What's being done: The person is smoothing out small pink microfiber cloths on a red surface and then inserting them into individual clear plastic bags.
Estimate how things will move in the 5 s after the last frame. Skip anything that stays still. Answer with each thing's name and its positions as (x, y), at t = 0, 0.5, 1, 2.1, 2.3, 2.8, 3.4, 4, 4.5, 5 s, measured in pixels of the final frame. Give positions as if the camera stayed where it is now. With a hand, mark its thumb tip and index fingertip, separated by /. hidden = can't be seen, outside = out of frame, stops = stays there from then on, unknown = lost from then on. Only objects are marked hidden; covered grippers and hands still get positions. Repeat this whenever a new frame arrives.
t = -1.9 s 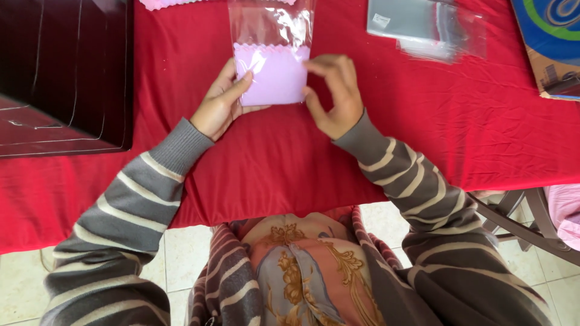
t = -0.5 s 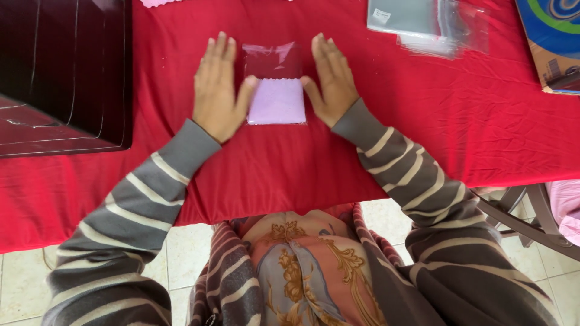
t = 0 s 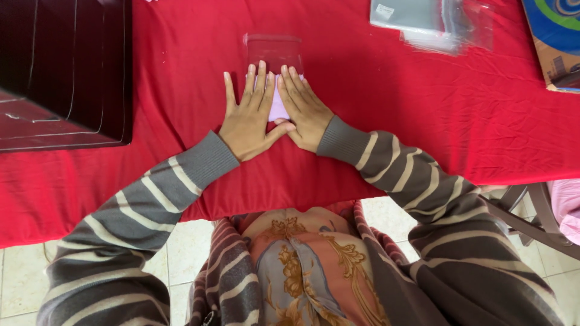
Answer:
clear plastic bag with folded pink cloth: (275, 86) (275, 91) (274, 89) (275, 86) (275, 86) (275, 87) (276, 86) (271, 88) (262, 92) (266, 85)
left hand: (296, 128)/(274, 74) (300, 130)/(274, 77) (276, 97)/(275, 75) (249, 73)/(255, 64) (247, 71)/(248, 64) (241, 64)/(236, 52) (234, 62)/(232, 53) (230, 57)/(226, 52) (223, 61)/(211, 75) (242, 83)/(231, 86)
right hand: (276, 122)/(278, 80) (278, 123)/(278, 81) (282, 105)/(276, 76) (317, 41)/(297, 61) (318, 41)/(299, 62) (317, 42)/(300, 62) (321, 41)/(303, 62) (330, 42)/(310, 57) (317, 64)/(305, 70) (300, 88)/(299, 68)

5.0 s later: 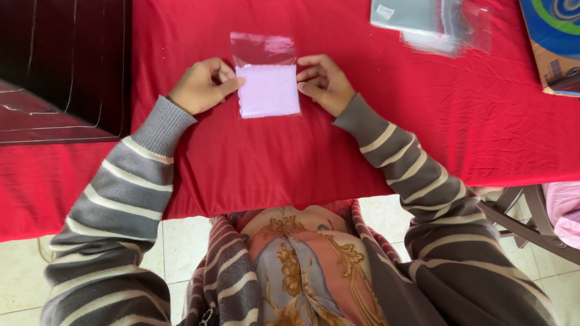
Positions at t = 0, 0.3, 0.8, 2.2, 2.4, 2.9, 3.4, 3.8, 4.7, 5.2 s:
clear plastic bag with folded pink cloth: (266, 82) (275, 63) (279, 67) (279, 72) (279, 74) (278, 76) (279, 79) (280, 81) (277, 85) (277, 93)
left hand: (243, 80)/(232, 83) (249, 75)/(239, 62) (251, 69)/(247, 69) (246, 57)/(238, 71) (245, 55)/(242, 68) (244, 57)/(240, 75) (245, 61)/(236, 71) (270, 99)/(264, 63) (258, 80)/(242, 57) (258, 85)/(239, 64)
right hand: (300, 86)/(300, 66) (303, 79)/(309, 51) (312, 62)/(311, 52) (317, 59)/(316, 63) (315, 61)/(316, 52) (314, 59)/(317, 46) (318, 63)/(311, 62) (319, 63)/(312, 61) (303, 77)/(306, 62) (299, 80)/(302, 65)

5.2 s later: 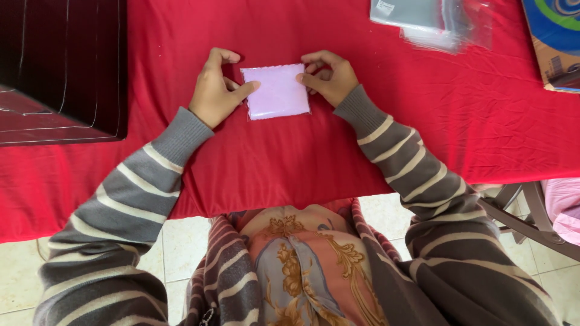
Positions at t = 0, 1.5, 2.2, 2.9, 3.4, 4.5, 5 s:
clear plastic bag with folded pink cloth: (275, 91) (269, 91) (268, 91) (270, 92) (269, 88) (268, 86) (269, 69)
left hand: (256, 83)/(237, 62) (286, 110)/(269, 68) (284, 109)/(269, 69) (263, 89)/(259, 68) (271, 105)/(260, 61) (251, 89)/(242, 65) (249, 74)/(238, 54)
right hand: (298, 77)/(301, 62) (272, 110)/(272, 71) (275, 109)/(271, 72) (285, 99)/(276, 68) (286, 97)/(275, 66) (283, 95)/(290, 50) (297, 74)/(300, 65)

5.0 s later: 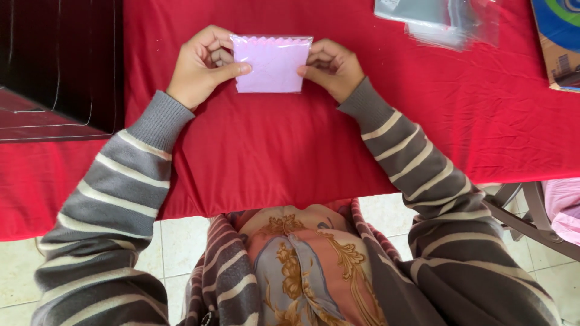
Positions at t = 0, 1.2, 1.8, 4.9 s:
clear plastic bag with folded pink cloth: (270, 64) (279, 60) (284, 49) hidden
left hand: (250, 69)/(238, 48) (254, 77)/(248, 65) (254, 73)/(247, 55) unknown
right hand: (299, 70)/(302, 60) (304, 76)/(305, 56) (307, 71)/(308, 64) (297, 72)/(291, 71)

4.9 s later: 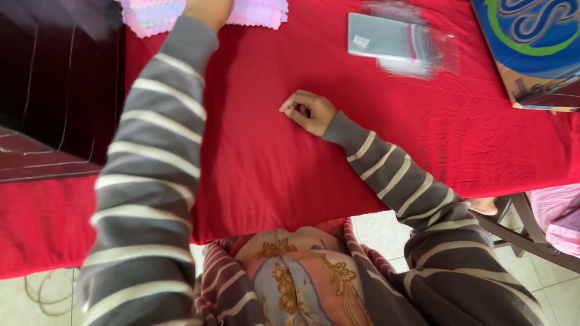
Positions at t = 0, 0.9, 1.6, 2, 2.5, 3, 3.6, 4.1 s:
pink scalloped microfiber cloth: hidden (276, 20) (263, 66) (257, 111) (260, 120) stops
right hand: (287, 110)/(282, 109) (298, 98)/(295, 76) (322, 82)/(322, 79) (326, 129)/(329, 128) (277, 116)/(269, 96) (253, 119)/(251, 86) (302, 98)/(304, 70) (255, 122)/(254, 85)

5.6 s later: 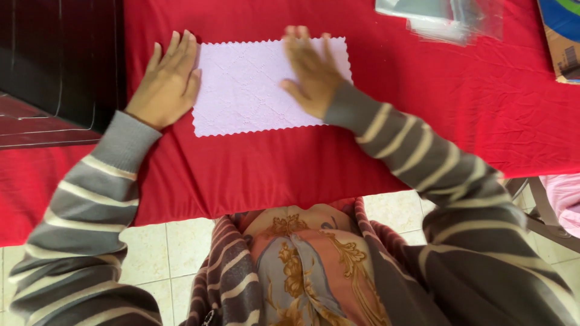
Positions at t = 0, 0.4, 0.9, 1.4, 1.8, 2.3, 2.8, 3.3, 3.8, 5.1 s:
left hand: (199, 73)/(196, 40) (203, 79)/(199, 44) (203, 78)/(199, 42) (201, 79)/(197, 42) (220, 128)/(199, 54) (219, 134)/(199, 57) (216, 134)/(197, 56) (214, 136)/(197, 57) (213, 139)/(188, 51) (184, 103)/(182, 104)
right hand: (281, 80)/(284, 38) (211, 91)/(204, 54) (281, 72)/(279, 35) (311, 60)/(318, 27) (207, 111)/(201, 71) (232, 117)/(229, 73) (298, 108)/(302, 64) (337, 108)/(346, 64) (360, 116)/(358, 87) (381, 88)/(381, 91)

